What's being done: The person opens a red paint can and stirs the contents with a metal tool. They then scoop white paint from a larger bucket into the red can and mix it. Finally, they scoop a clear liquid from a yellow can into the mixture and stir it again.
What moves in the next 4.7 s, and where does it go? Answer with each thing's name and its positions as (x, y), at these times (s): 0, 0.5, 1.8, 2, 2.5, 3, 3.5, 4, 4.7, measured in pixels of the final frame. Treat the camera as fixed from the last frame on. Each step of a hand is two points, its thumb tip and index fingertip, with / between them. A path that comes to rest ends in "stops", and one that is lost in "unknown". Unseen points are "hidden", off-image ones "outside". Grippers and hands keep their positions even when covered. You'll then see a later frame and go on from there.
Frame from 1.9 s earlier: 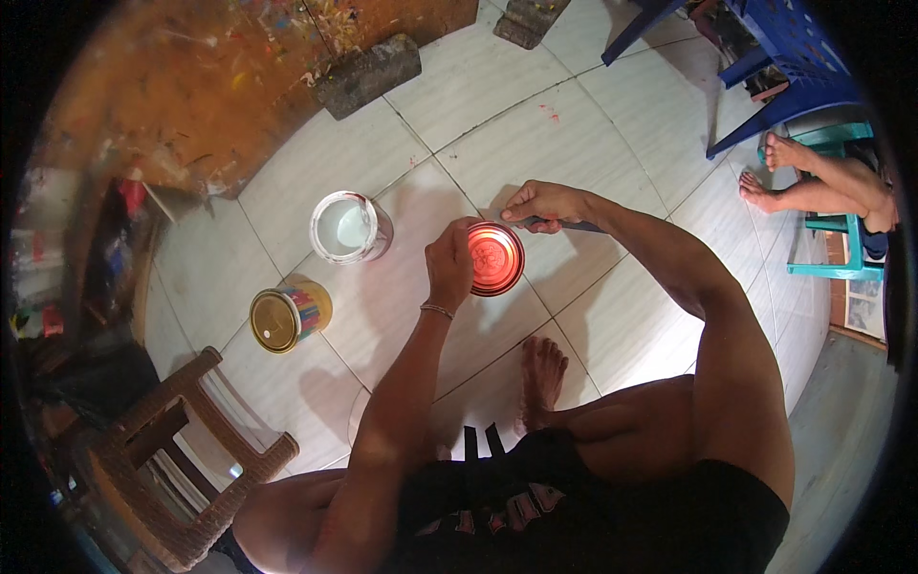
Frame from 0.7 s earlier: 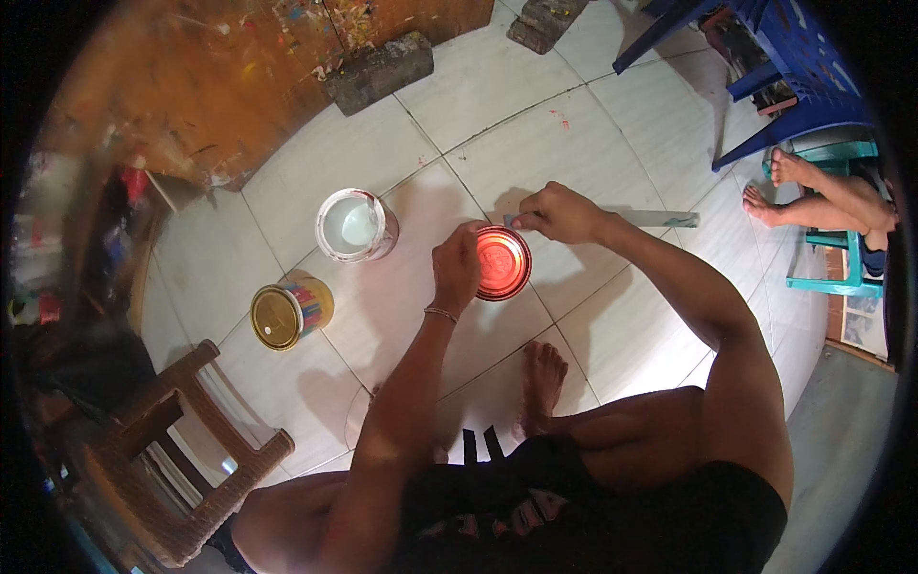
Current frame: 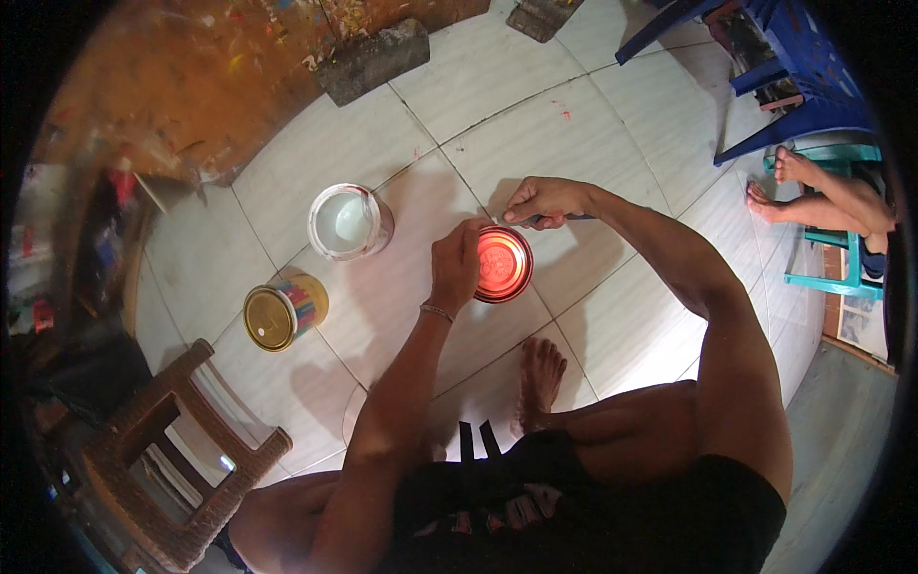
red paint can: (496, 264) (498, 268) (496, 277) stops
long flat metal tool: (562, 218) (561, 232) (569, 253) (573, 260) (621, 232) (605, 215) (578, 265) (575, 291) (586, 259)
left hand: (471, 223)/(486, 224) (476, 223)/(491, 228) (490, 215)/(484, 244) (492, 217)/(486, 244) (492, 214)/(485, 246) (474, 205)/(494, 248) (474, 204)/(489, 250) (475, 202)/(488, 248) (460, 275)/(462, 254)
right hand: (504, 222)/(528, 226) (508, 222)/(537, 230) (516, 236)/(542, 246) (517, 235)/(541, 250) (523, 233)/(536, 233) (517, 247)/(548, 246) (518, 247)/(548, 260) (524, 247)/(529, 270) (531, 229)/(530, 233)

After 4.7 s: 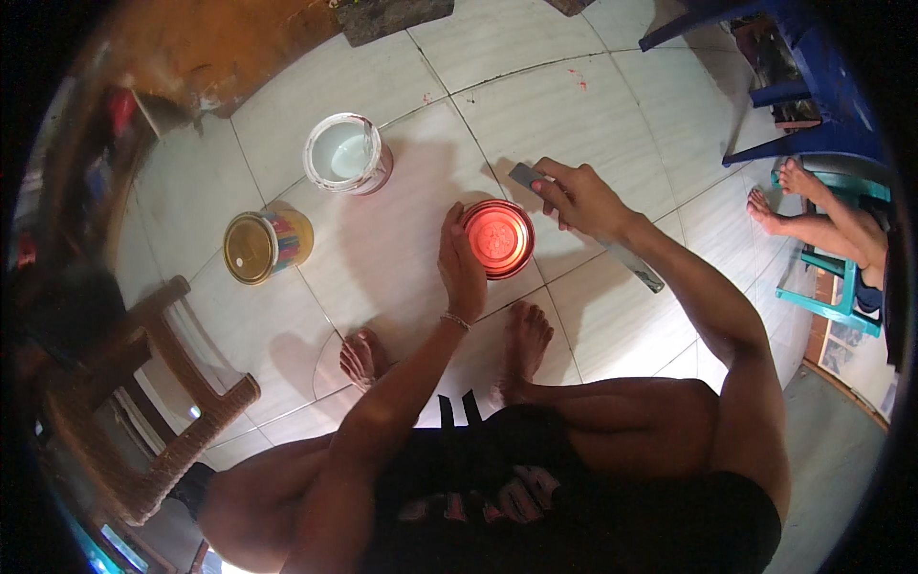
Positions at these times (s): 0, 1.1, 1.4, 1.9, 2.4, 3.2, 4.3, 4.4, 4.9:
red paint can: (495, 238) (509, 209) (507, 211) (510, 219) stops
long flat metal tool: (590, 224) (601, 215) (631, 151) (650, 130) (661, 175) (647, 135) (641, 225) stops
left hand: (456, 224)/(461, 206) (480, 175)/(489, 172) (476, 176)/(491, 173) (398, 196)/(412, 176) (572, 137)/(575, 114) (555, 87)/(564, 83) (497, 185)/(497, 177) stops
right hand: (537, 185)/(535, 190) (540, 194)/(544, 180) (531, 168)/(525, 161) (600, 114)/(610, 131) (644, 99)/(656, 138) (640, 102)/(622, 129) (562, 196)/(572, 188) stops

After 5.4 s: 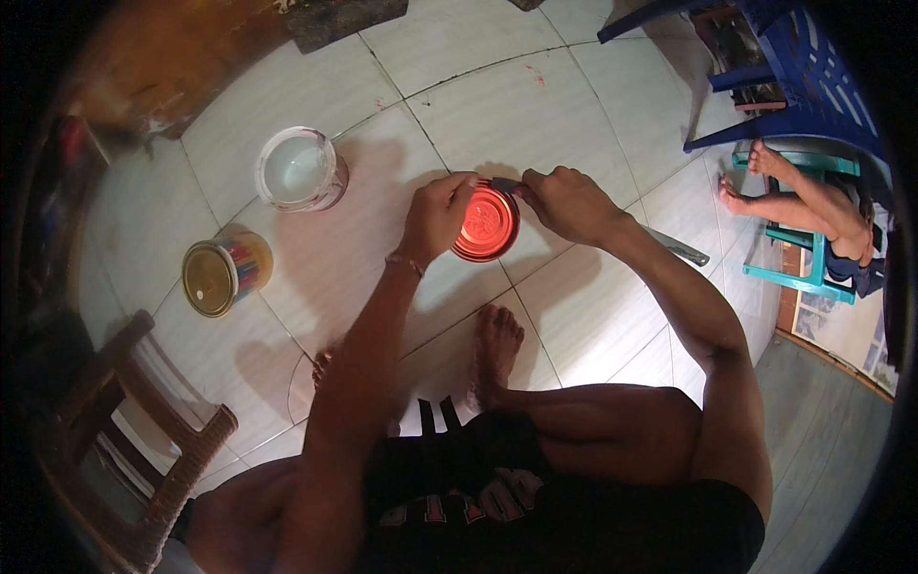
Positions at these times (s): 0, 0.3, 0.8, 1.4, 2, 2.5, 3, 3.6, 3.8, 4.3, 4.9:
red paint can: (479, 221) (483, 218) (487, 217) (487, 221) (488, 224) (493, 223) (488, 218) (487, 217) (486, 217) (483, 223) (514, 240)
long flat metal tool: (601, 214) (608, 210) (606, 197) (618, 209) (598, 158) (573, 162) (562, 171) (552, 177) (552, 178) (555, 181) (609, 159)
left hand: (472, 180)/(474, 182) (448, 153)/(452, 151) (453, 187)/(459, 181) (446, 191)/(461, 188) (443, 187)/(468, 185) (447, 193)/(468, 194) (449, 193)/(469, 195) (446, 193)/(472, 195) (447, 193)/(473, 195) (454, 189)/(475, 190) (467, 188)/(460, 171)
right hand: (520, 192)/(531, 186) (532, 185)/(534, 176) (527, 184)/(524, 174) (532, 199)/(521, 185) (519, 180)/(532, 185) (514, 183)/(539, 190) (499, 179)/(509, 188) (493, 181)/(514, 199) (493, 181)/(506, 198) (497, 175)/(515, 192) (577, 96)/(578, 106)

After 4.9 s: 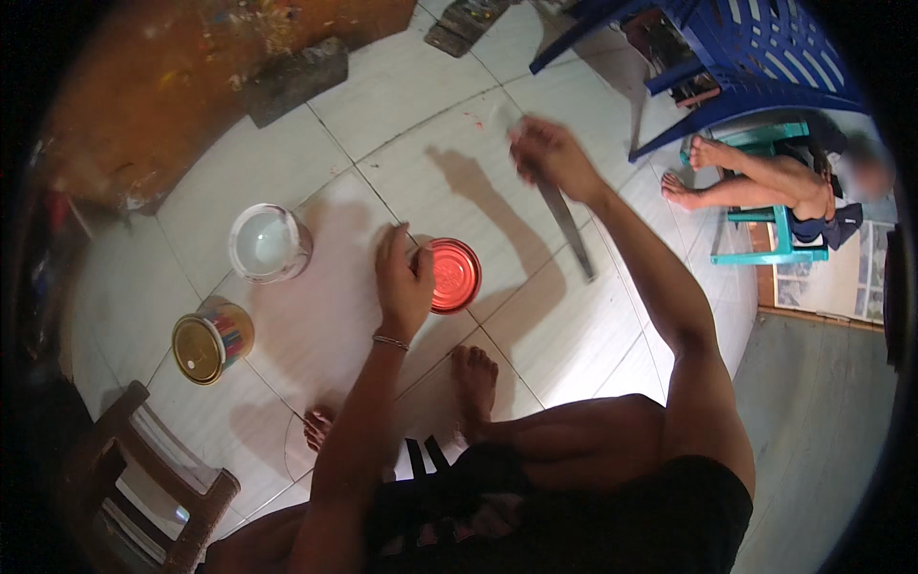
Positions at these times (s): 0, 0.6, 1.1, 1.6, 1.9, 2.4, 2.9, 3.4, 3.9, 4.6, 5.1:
red paint can: (445, 276) (445, 276) (445, 276) (449, 278) (448, 276) (447, 272) (447, 272) (448, 275) (451, 274) (437, 281) (428, 287)
long flat metal tool: (551, 194) (538, 173) (544, 230) (557, 231) (565, 224) (530, 227) (542, 205) (531, 219) (519, 243) (510, 267) (520, 316)
left hand: (424, 242)/(417, 225) (453, 228)/(488, 227) (466, 241)/(475, 237) (426, 247)/(424, 239) (422, 246)/(426, 239) (411, 248)/(426, 243) (410, 249)/(426, 245) (412, 249)/(425, 246) (400, 252)/(427, 250) (420, 239)/(439, 247) (428, 223)/(451, 255)
right hand: (514, 140)/(517, 149) (602, 97)/(594, 101) (503, 240)/(501, 223) (485, 235)/(486, 227) (481, 236)/(488, 228) (459, 232)/(499, 238) (460, 236)/(490, 228) (452, 236)/(486, 241) (453, 238)/(492, 241) (471, 243)/(501, 271) (482, 256)/(499, 286)

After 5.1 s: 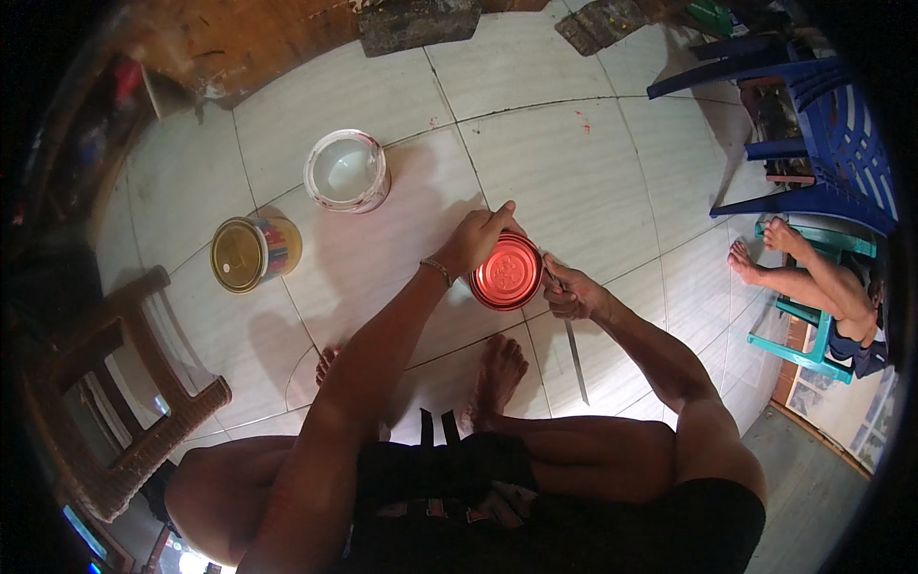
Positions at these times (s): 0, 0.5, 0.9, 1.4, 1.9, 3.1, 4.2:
red paint can: (503, 270) (501, 275) (500, 276) (500, 278) (503, 276) (503, 280) (500, 289)
long flat metal tool: (567, 323) (592, 296) (595, 303) (605, 275) (586, 291) (588, 288) (595, 277)
left hand: (510, 204)/(520, 242) (510, 216)/(510, 226) (491, 222)/(501, 235) (486, 216)/(501, 235) (483, 214)/(502, 235) (488, 213)/(506, 241) (501, 220)/(509, 253)
right hand: (548, 253)/(556, 287) (553, 253)/(554, 272) (546, 263)/(555, 262) (534, 241)/(546, 261) (529, 237)/(552, 275) (522, 235)/(555, 268) (524, 248)/(559, 269)

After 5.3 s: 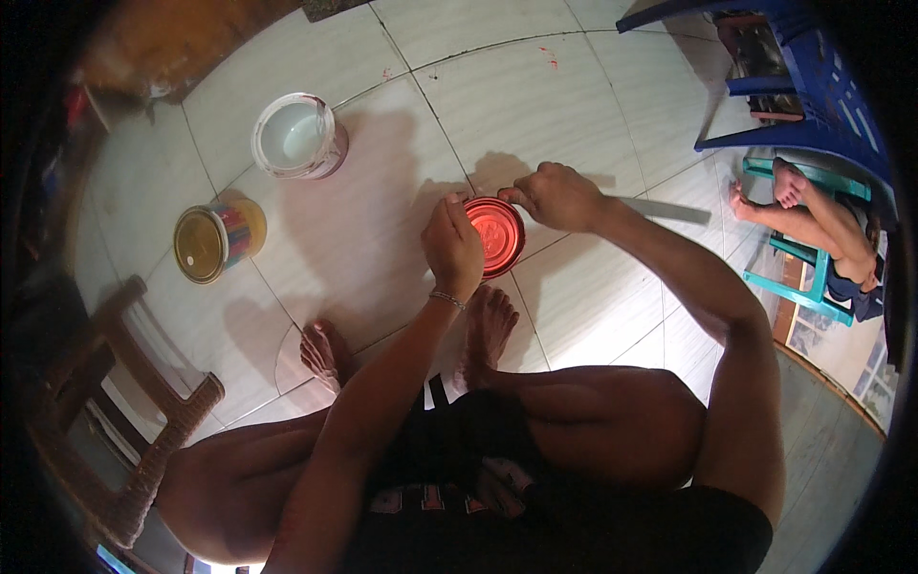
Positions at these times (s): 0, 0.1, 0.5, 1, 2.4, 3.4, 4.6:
long flat metal tool: (605, 202) (603, 197) (582, 224) (573, 239) (583, 258) (587, 260) (578, 236)
left hand: (452, 195)/(463, 196) (456, 195)/(465, 198) (464, 197)/(465, 205) (462, 194)/(466, 206) (457, 210)/(459, 202) (476, 199)/(473, 198) (460, 206)/(463, 205)
right hand: (509, 197)/(520, 199) (503, 196)/(517, 205) (502, 200)/(540, 222) (505, 197)/(539, 226) (520, 221)/(534, 228) (530, 215)/(529, 224) (511, 202)/(520, 228)

